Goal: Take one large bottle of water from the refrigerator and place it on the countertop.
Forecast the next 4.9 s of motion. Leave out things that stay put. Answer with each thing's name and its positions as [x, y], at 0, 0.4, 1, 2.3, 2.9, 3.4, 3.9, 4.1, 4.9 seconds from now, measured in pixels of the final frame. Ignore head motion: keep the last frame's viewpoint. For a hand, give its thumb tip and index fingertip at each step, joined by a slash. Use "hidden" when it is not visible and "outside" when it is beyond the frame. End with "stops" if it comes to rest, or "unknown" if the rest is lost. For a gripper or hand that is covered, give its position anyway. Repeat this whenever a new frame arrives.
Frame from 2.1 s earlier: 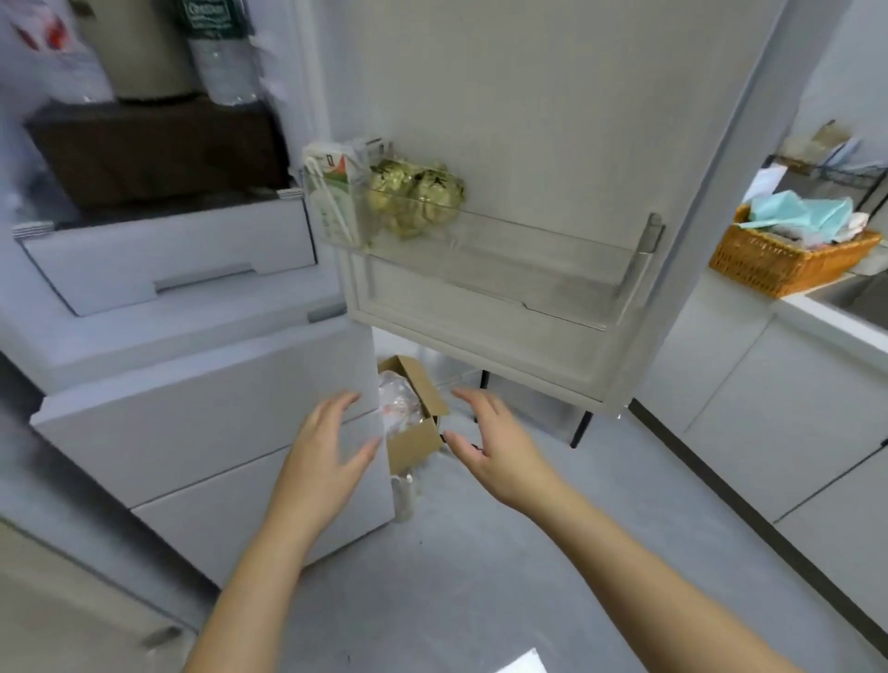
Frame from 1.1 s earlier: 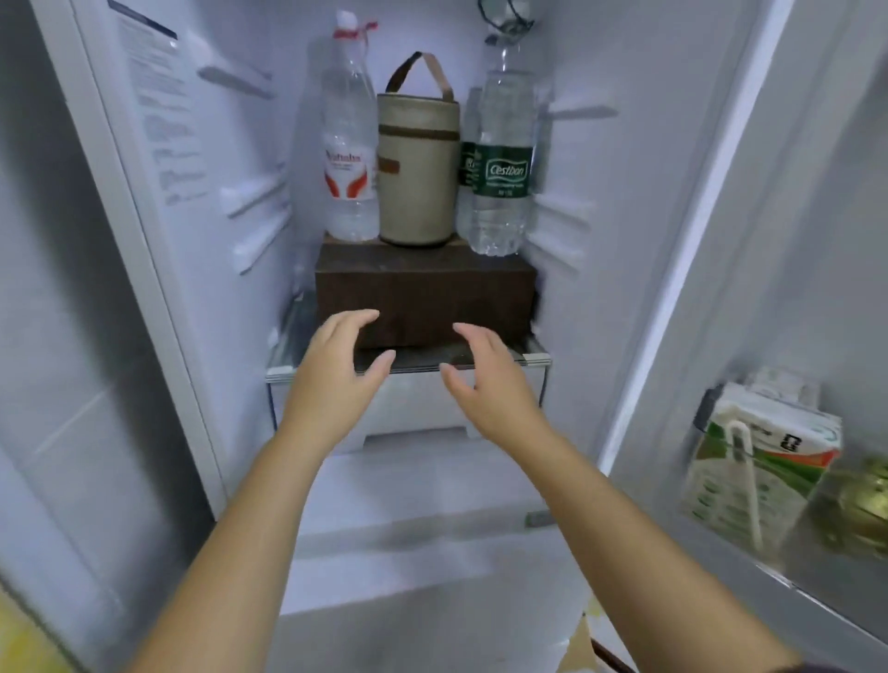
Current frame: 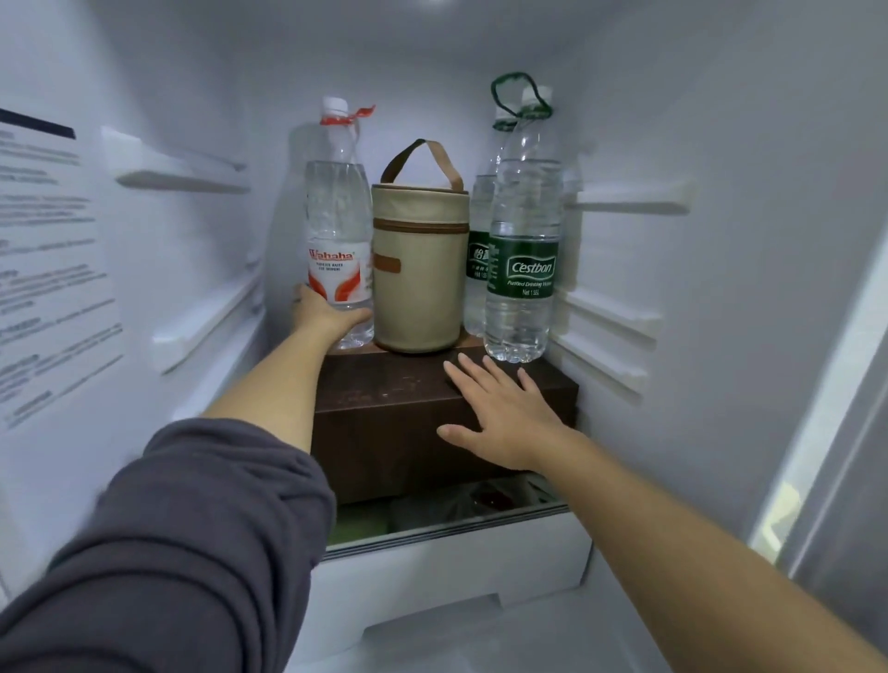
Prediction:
large water bottle with red label and red handle: [339, 233] [337, 238] [359, 250] [478, 269] [511, 517] [490, 594] [489, 613] [498, 615] outside
left hand: [368, 309]/[315, 289] [375, 326]/[326, 306] [395, 357]/[339, 330] [453, 399]/[387, 322] [490, 660]/[429, 537] outside/[437, 608] outside/[430, 603] outside/[418, 597] outside
right hand: [439, 422]/[446, 358] [436, 426]/[447, 357] [427, 276]/[454, 253] [512, 122]/[530, 113] [539, 395]/[542, 399] [506, 470]/[516, 461] [502, 514]/[486, 456] [533, 527]/[510, 474] outside

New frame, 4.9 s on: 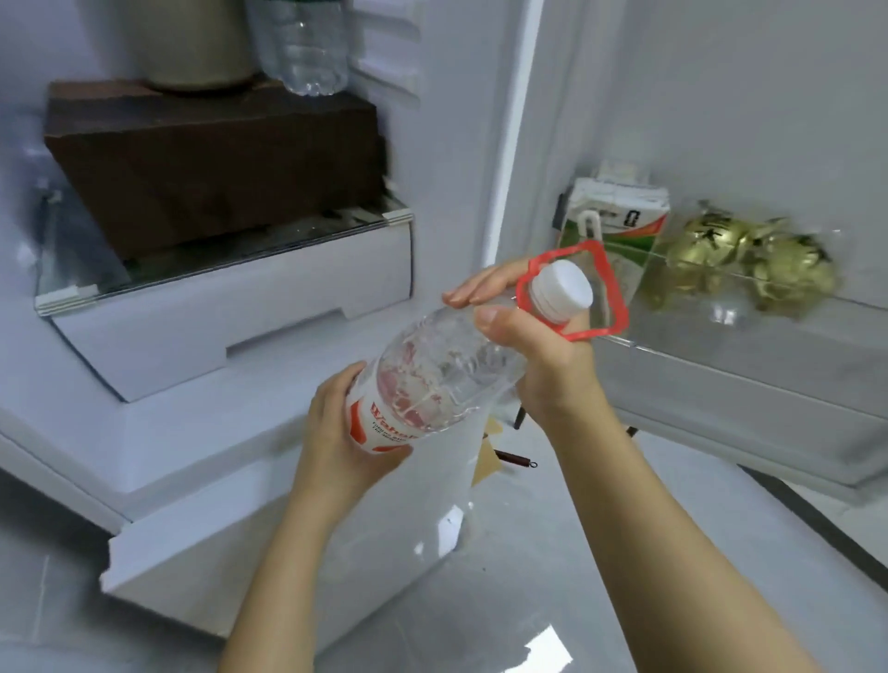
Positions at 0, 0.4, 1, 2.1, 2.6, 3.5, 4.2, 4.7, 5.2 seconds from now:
large water bottle with red label and red handle: [441, 372] [729, 596] outside outside outside outside outside outside outside
left hand: [410, 454]/[370, 369] [599, 633]/[562, 520] outside outside outside outside outside outside outside
right hand: [478, 313]/[472, 297] [875, 593]/[865, 565] outside outside unknown

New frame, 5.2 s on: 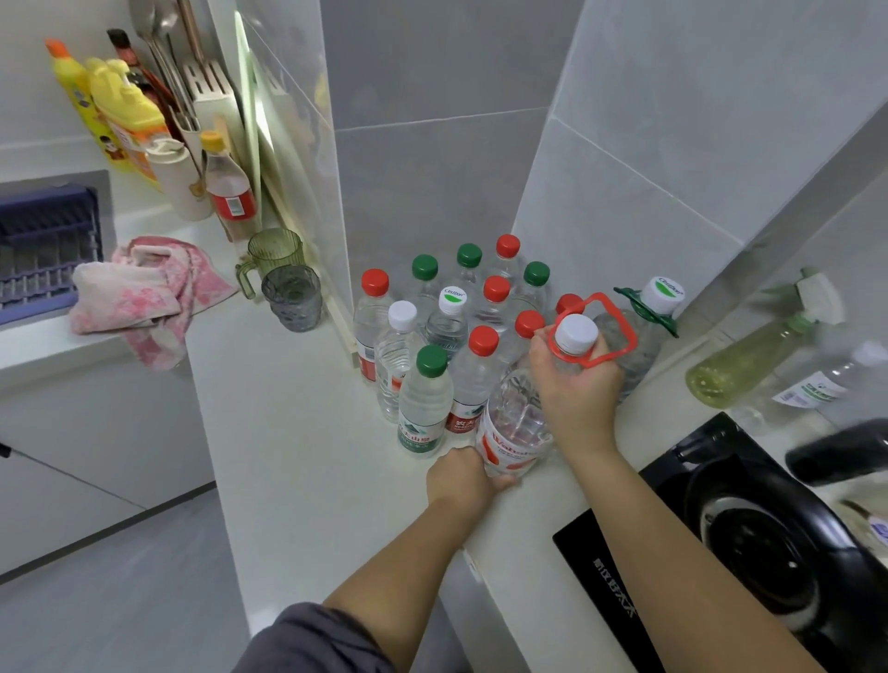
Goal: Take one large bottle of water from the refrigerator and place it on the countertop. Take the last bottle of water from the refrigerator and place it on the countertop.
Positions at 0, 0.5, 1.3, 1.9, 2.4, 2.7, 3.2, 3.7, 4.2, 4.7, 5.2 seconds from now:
left hand: [518, 476]/[477, 468] [479, 517]/[432, 484] outside unknown
right hand: [536, 336]/[547, 329] [539, 464]/[583, 408] outside unknown

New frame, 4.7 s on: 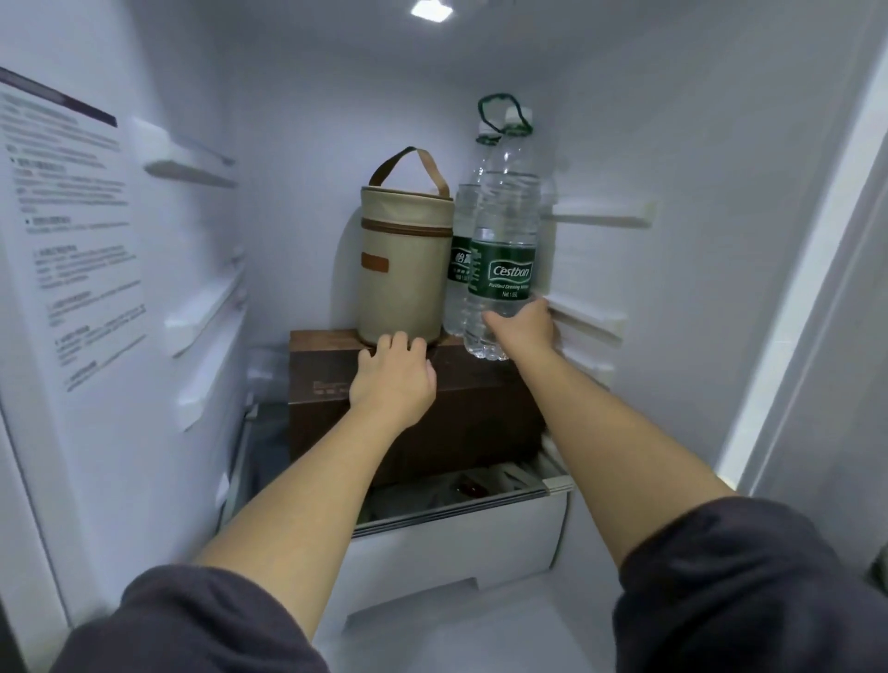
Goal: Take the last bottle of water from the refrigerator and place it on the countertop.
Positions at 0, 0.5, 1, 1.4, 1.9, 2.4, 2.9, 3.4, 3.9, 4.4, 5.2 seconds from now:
large water bottle with green label and green handle: [504, 243] [501, 245] [499, 250] [503, 251] [525, 246] [529, 236] [569, 249] [679, 360] hidden hidden hidden
left hand: [425, 358]/[418, 351] [426, 357]/[420, 349] [426, 356]/[422, 348] [431, 356]/[425, 343] [540, 340]/[489, 266] [534, 344]/[499, 290] [558, 360]/[511, 290] [621, 499]/[559, 382] outside unknown
right hand: [482, 313]/[526, 302] [467, 312]/[527, 306] [479, 241]/[546, 221] [479, 170]/[523, 168] [512, 165]/[558, 158] [549, 107]/[564, 114] [612, 136]/[616, 131] [837, 222]/[782, 252] unknown

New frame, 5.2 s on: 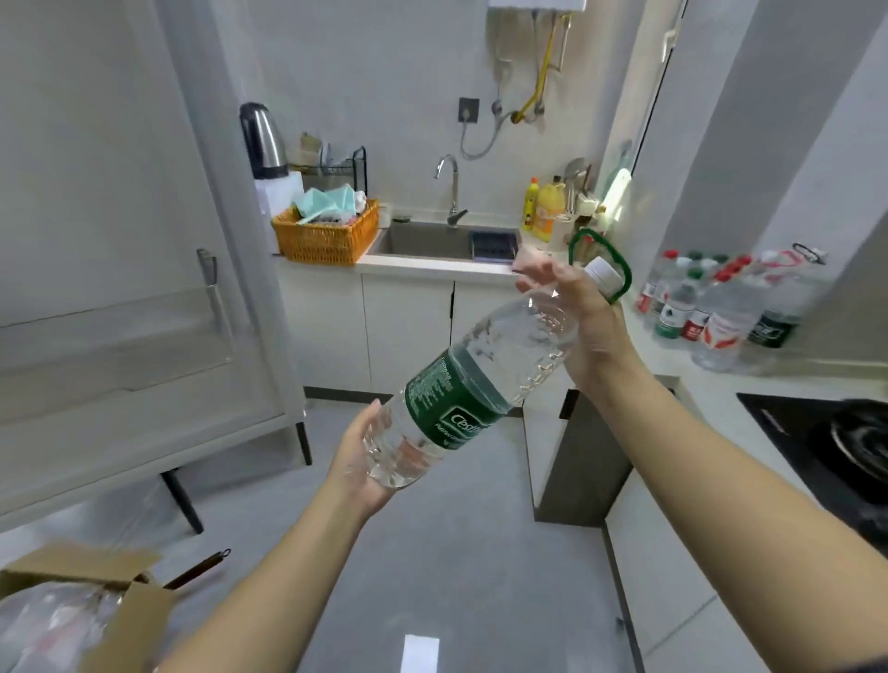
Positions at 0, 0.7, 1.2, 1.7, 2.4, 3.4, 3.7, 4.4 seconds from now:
large water bottle with green label and green handle: [486, 372] [633, 358] [649, 306] [668, 310] [676, 322] [695, 326] [692, 328] [699, 319]
left hand: [386, 404]/[409, 406] [568, 369]/[574, 375] [593, 308]/[607, 314] [615, 317]/[623, 327] [665, 345]/[657, 332] [689, 349]/[672, 332] [676, 349]/[671, 336] [665, 328]/[633, 305]
right hand: [547, 269]/[536, 262] [739, 274]/[739, 271] [720, 227]/[721, 228] [706, 227]/[714, 227] [686, 255]/[699, 250] [704, 260]/[712, 258] [703, 261]/[712, 257] [707, 268]/[716, 269]

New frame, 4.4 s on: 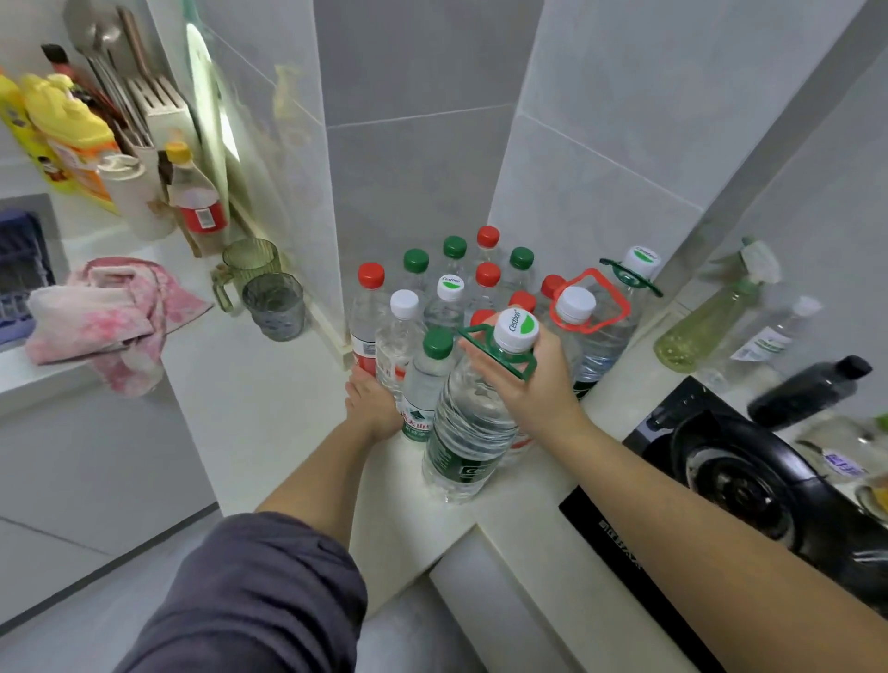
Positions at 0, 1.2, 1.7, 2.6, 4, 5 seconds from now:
large water bottle with green label and green handle: [475, 413] [473, 407] [460, 402] [460, 402] hidden hidden
left hand: [416, 400]/[347, 364] [412, 422]/[363, 380] [393, 540]/[341, 474] unknown
right hand: [469, 350]/[483, 340] [474, 406]/[506, 331] [517, 509]/[530, 421] outside unknown

